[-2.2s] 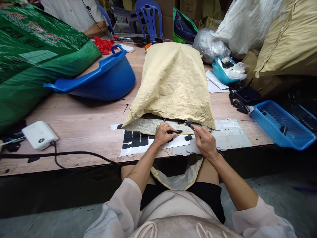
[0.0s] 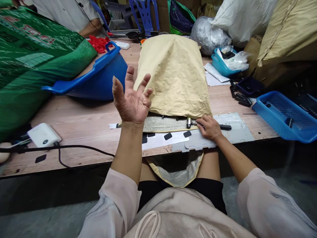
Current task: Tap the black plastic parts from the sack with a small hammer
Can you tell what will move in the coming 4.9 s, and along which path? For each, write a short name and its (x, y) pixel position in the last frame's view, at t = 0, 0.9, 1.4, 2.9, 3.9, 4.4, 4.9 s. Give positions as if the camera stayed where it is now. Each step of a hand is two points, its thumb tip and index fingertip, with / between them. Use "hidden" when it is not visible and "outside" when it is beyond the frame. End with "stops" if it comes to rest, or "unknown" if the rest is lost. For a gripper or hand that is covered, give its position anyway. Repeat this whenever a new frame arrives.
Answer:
small hammer with black handle: (208, 125) (207, 125) (208, 125) (195, 146) (208, 128) stops
black plastic part: (180, 119) (179, 117) (175, 128) (174, 135) (174, 136) (181, 169) hidden
left hand: (116, 71)/(137, 70) (178, 117)/(178, 118) (175, 131)/(175, 127) (178, 136)/(179, 133) (176, 137)/(175, 135) (183, 171)/(184, 168) (187, 162)/(188, 164)
right hand: (197, 124)/(195, 122) (197, 124)/(195, 122) (198, 124)/(196, 122) (188, 140)/(181, 132) (197, 127)/(194, 125) (198, 126)/(195, 124) (199, 126)/(196, 124)

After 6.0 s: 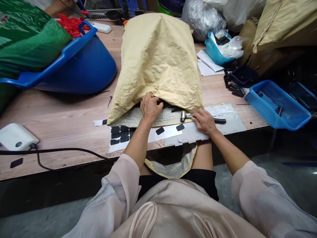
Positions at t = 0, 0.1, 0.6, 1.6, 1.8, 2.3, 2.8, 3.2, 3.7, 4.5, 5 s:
small hammer with black handle: (203, 119) (202, 119) (203, 119) (203, 119) (203, 118) (203, 119) (203, 119) (193, 130) (189, 134) (205, 117) (205, 117)
black plastic part: hidden hidden (162, 116) (167, 128) (167, 128) (168, 129) (168, 128) (169, 127) (169, 127) (168, 128) (170, 145)
left hand: (161, 103)/(161, 102) (162, 104)/(161, 103) (161, 119)/(162, 117) (169, 130)/(169, 126) (169, 130)/(168, 127) (169, 131)/(168, 127) (170, 130)/(169, 127) (171, 130)/(169, 127) (170, 129)/(169, 128) (170, 129)/(169, 128) (170, 145)/(175, 148)
right hand: (192, 118)/(191, 117) (192, 118)/(191, 117) (192, 117)/(191, 117) (193, 117)/(192, 117) (193, 117)/(192, 117) (193, 117)/(192, 117) (193, 117)/(192, 117) (185, 125)/(182, 125) (180, 130)/(176, 127) (195, 116)/(193, 115) (195, 116)/(193, 115)

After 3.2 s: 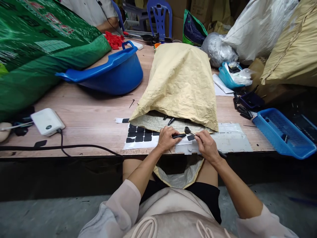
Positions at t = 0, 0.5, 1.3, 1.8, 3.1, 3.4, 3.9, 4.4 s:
small hammer with black handle: (203, 142) (199, 145) (214, 132) stops
black plastic part: (179, 136) (179, 135) (178, 136) (182, 152) hidden hidden hidden hidden
black plastic part: (171, 121) (171, 121) (171, 121) (171, 121) (175, 126) (178, 138) (180, 131) (179, 137)
left hand: (181, 138)/(180, 136) (180, 138)/(180, 136) (180, 137)/(179, 136) (183, 152)/(185, 156) (176, 129)/(174, 129) (179, 140)/(179, 138) (184, 135)/(183, 130) (178, 140)/(178, 136)
right hand: (196, 136)/(193, 135) (192, 139)/(188, 136) (205, 129)/(203, 128) stops

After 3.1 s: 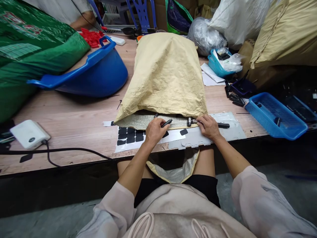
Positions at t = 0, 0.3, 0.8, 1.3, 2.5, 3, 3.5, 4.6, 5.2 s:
small hammer with black handle: (207, 124) (208, 124) (208, 124) (208, 124) (192, 145) (189, 146) (197, 142) (205, 125) (205, 125)
black plastic part: (166, 123) (171, 134) (172, 127) (172, 133) (172, 134) (170, 134) (173, 133) (183, 159) hidden
left hand: (168, 126)/(166, 125) (173, 136)/(172, 135) (176, 131)/(175, 126) (172, 136)/(171, 132) (173, 136)/(172, 133) (173, 136)/(172, 134) (173, 136)/(173, 134) (179, 158)/(181, 156) (184, 165)/(186, 158)
right hand: (197, 123)/(195, 122) (198, 123)/(196, 121) (198, 122)/(196, 122) (198, 122)/(196, 121) (184, 137)/(179, 131) (183, 139)/(174, 132) (188, 134)/(182, 127) (195, 123)/(191, 121) (195, 124)/(192, 121)

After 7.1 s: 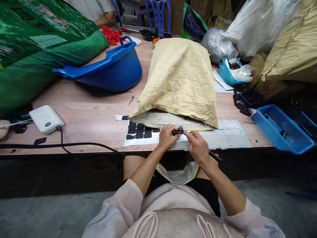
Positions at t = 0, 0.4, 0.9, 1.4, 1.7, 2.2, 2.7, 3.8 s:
small hammer with black handle: (198, 143) (200, 143) (211, 129) stops
black plastic part: (177, 132) (178, 133) (179, 132) (180, 136) (180, 141) (185, 166) hidden hidden
left hand: (179, 135)/(179, 133) (179, 134)/(179, 133) (179, 134)/(179, 133) (180, 136)/(181, 137) (179, 139)/(182, 141) (185, 165)/(183, 165) (182, 143)/(181, 129) (184, 122)/(183, 121)
right hand: (191, 136)/(184, 128) (194, 136)/(187, 129) (202, 126)/(197, 124) stops

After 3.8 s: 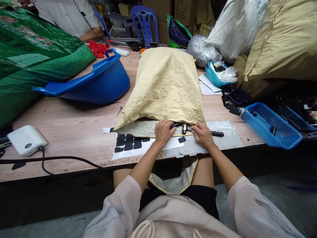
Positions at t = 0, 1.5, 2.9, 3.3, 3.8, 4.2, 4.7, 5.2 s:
small hammer with black handle: (202, 132) (190, 144) (191, 151) (201, 136) (203, 130) stops
black plastic part: (176, 125) (170, 139) (170, 140) (171, 140) (171, 140) (168, 134) (165, 138) hidden
left hand: (175, 127)/(174, 126) (172, 141)/(171, 139) (172, 142)/(172, 139) (171, 143)/(172, 139) (172, 142)/(172, 140) (168, 134)/(169, 137) (164, 135)/(168, 139) (177, 169)/(176, 169)
right hand: (192, 130)/(189, 128) (181, 138)/(176, 130) (183, 143)/(177, 136) (192, 131)/(187, 126) (193, 128)/(189, 126) stops

